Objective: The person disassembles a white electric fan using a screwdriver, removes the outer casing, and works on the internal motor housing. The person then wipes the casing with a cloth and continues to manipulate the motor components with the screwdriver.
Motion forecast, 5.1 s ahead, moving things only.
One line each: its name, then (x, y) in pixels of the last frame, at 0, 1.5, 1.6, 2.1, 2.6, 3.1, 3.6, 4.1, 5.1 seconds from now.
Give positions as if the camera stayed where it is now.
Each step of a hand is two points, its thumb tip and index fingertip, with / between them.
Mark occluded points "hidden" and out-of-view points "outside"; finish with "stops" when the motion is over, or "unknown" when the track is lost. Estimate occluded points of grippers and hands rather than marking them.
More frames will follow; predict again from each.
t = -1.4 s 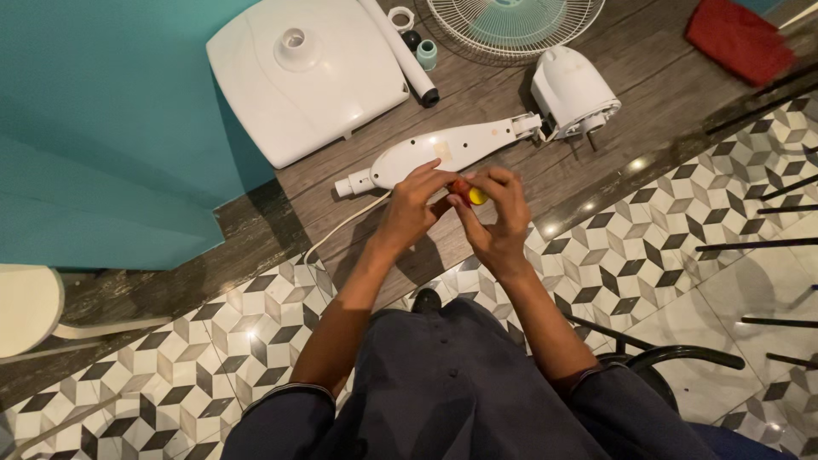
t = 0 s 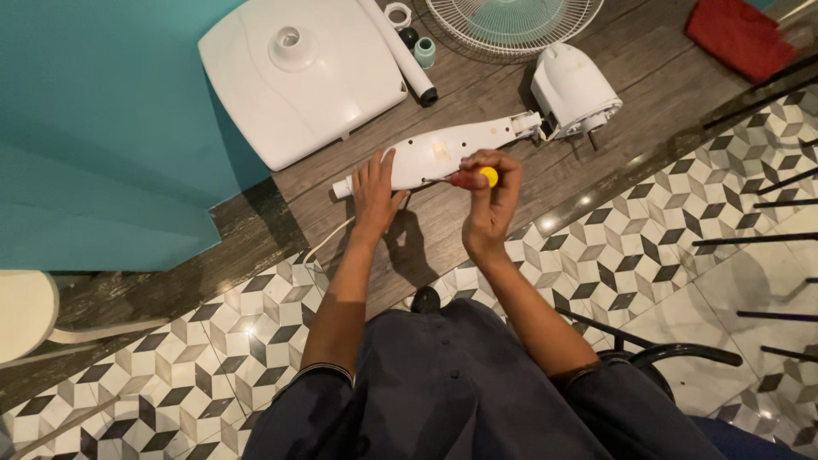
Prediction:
red screwdriver with yellow cap: (464, 179) (455, 199) (454, 205) (452, 205) (461, 193) (452, 203) (450, 206) (450, 205) (461, 186)
right hand: (481, 177)/(481, 166) (470, 188)/(474, 187) (474, 193)/(472, 198) (502, 220)/(464, 207) (470, 191)/(481, 184) (454, 200)/(468, 194) (434, 209)/(456, 198) (434, 217)/(460, 195) (462, 198)/(492, 180)

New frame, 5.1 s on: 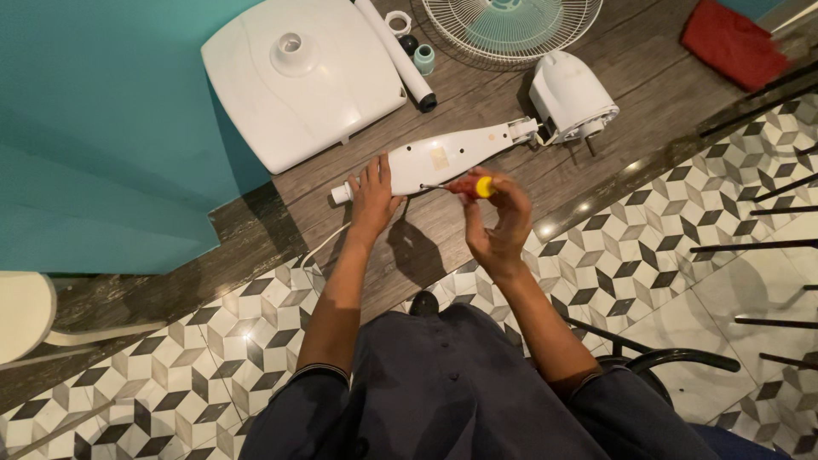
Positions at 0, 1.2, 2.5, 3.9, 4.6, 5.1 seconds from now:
red screwdriver with yellow cap: (461, 185) (454, 188) (487, 203) (496, 205) (465, 218) (414, 230)
left hand: (405, 200)/(384, 154) (405, 199)/(383, 155) (405, 201)/(386, 157) (408, 219)/(408, 208) (377, 209)/(377, 203) (334, 188)/(343, 189)
right hand: (462, 197)/(492, 179) (449, 190)/(472, 174) (500, 189)/(504, 207) (562, 171)/(543, 187) (519, 214)/(515, 220) (444, 253)/(448, 239)

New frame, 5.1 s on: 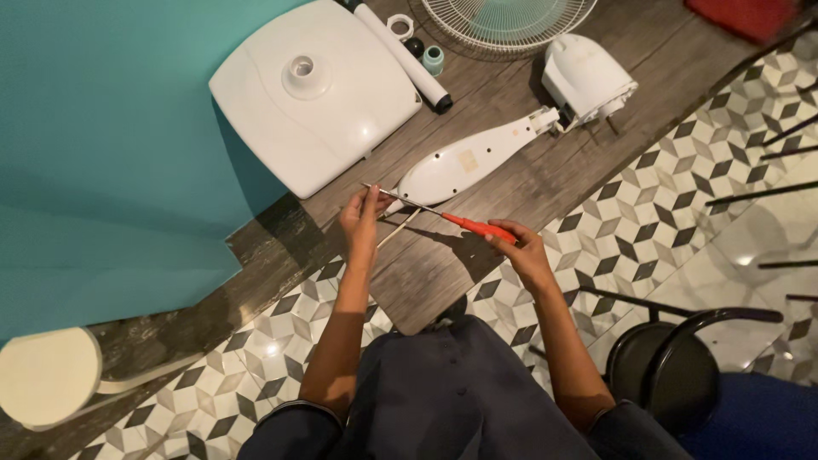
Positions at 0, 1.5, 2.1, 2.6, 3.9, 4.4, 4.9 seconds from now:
red screwdriver with yellow cap: (460, 221) (471, 71) (451, 79) (447, 81) (456, 76) stops
white oblong fan casing cover: (467, 160) (467, 160) (467, 160) (467, 160) (449, 162) (456, 158) (457, 159)
left hand: (373, 190)/(380, 189) (435, 124)/(405, 94) (424, 124)/(394, 98) (424, 122)/(397, 99) (433, 180)/(405, 157) (423, 213)/(399, 168) (429, 211)/(406, 160)
right hand: (490, 239)/(491, 224) (481, 95)/(479, 84) (458, 104)/(460, 91) (456, 115)/(457, 94) (450, 162)/(450, 143) (457, 198)/(453, 179) (486, 179)/(487, 136)

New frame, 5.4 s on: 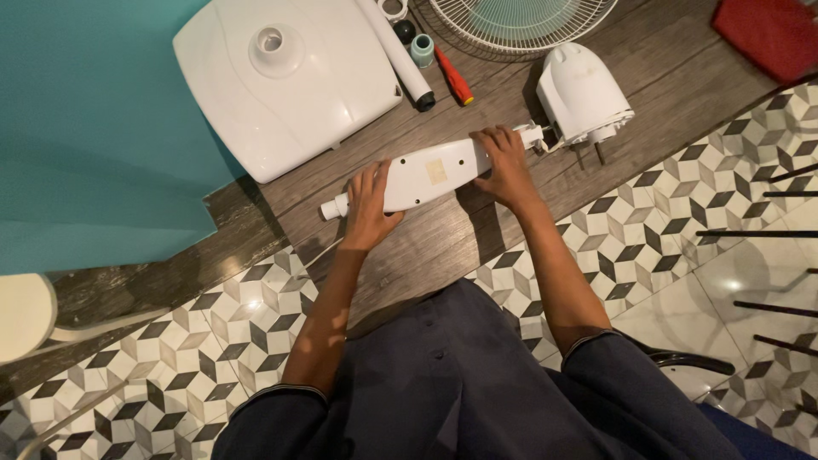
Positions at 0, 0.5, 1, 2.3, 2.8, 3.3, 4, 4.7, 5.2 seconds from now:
white oblong fan casing cover: (436, 170) (440, 178) (445, 207) (479, 237) (551, 216) (616, 194) (669, 119) (680, 94) (686, 89)
left hand: (403, 213)/(387, 159) (405, 222)/(390, 165) (406, 246)/(396, 188) (434, 274)/(431, 210) (504, 255)/(504, 193) (569, 231)/(575, 170) (613, 139)/(639, 69) (637, 106)/(654, 46) (631, 97)/(646, 51)
right hand: (475, 183)/(472, 136) (478, 192)/(479, 141) (484, 222)/(490, 173) (513, 255)/(546, 208) (576, 232)/(614, 189) (657, 205)/(676, 174) (726, 142)/(735, 132) (723, 123)/(712, 123) (732, 109)/(714, 115)

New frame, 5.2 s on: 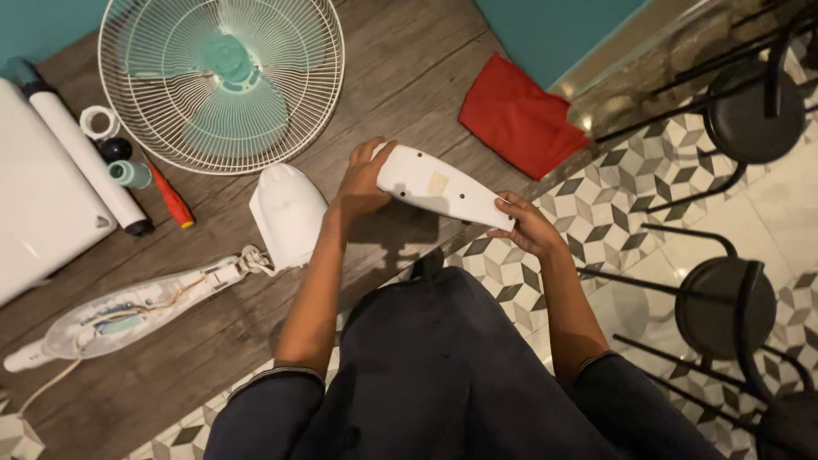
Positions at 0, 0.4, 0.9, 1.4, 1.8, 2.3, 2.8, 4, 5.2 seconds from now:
white oblong fan casing cover: (438, 185) (451, 130) (421, 117) (414, 123) (414, 124) (417, 121) (432, 112) (434, 108) (464, 101)
left hand: (387, 193)/(395, 144) (411, 188)/(384, 151) (411, 189)/(382, 154) (412, 187)/(384, 153) (414, 186)/(384, 153) (414, 186)/(383, 153) stops
right hand: (499, 199)/(490, 201) (497, 163)/(493, 162) (459, 174)/(460, 159) (447, 187)/(447, 164) (443, 188)/(452, 144) (444, 187)/(453, 150) (447, 180)/(453, 152) (452, 164)/(451, 143) (495, 146)/(484, 157)

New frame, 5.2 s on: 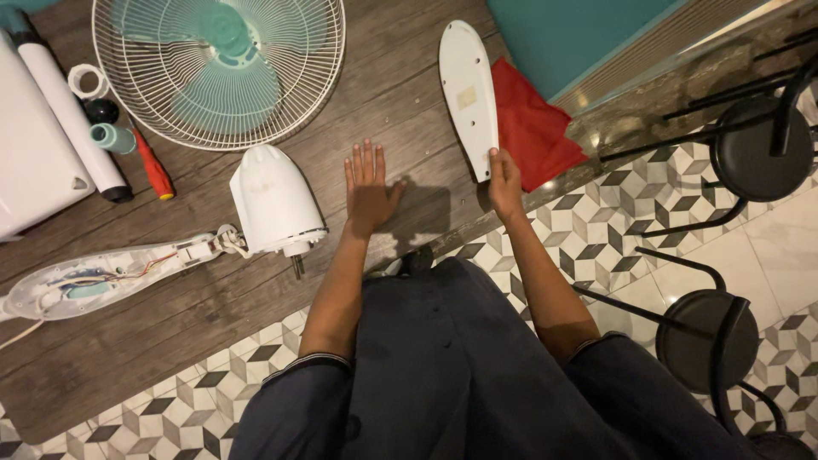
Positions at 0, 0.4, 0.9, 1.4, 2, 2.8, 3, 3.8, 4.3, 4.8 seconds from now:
left hand: (404, 182)/(377, 147) (405, 183)/(378, 146) (404, 183)/(377, 146) (402, 184)/(375, 147) (402, 186)/(375, 149) (406, 188)/(380, 146) (409, 188)/(384, 144) (414, 188)/(385, 146) (415, 189)/(389, 144) (417, 195)/(393, 154)
right hand: (494, 148)/(484, 158) (492, 152)/(483, 155) (483, 168)/(496, 151) (478, 199)/(481, 186) (448, 197)/(448, 190) (413, 142)/(411, 138) (400, 128)/(396, 111) (424, 104)/(421, 96) (428, 113)/(424, 108) (425, 168)/(423, 161)

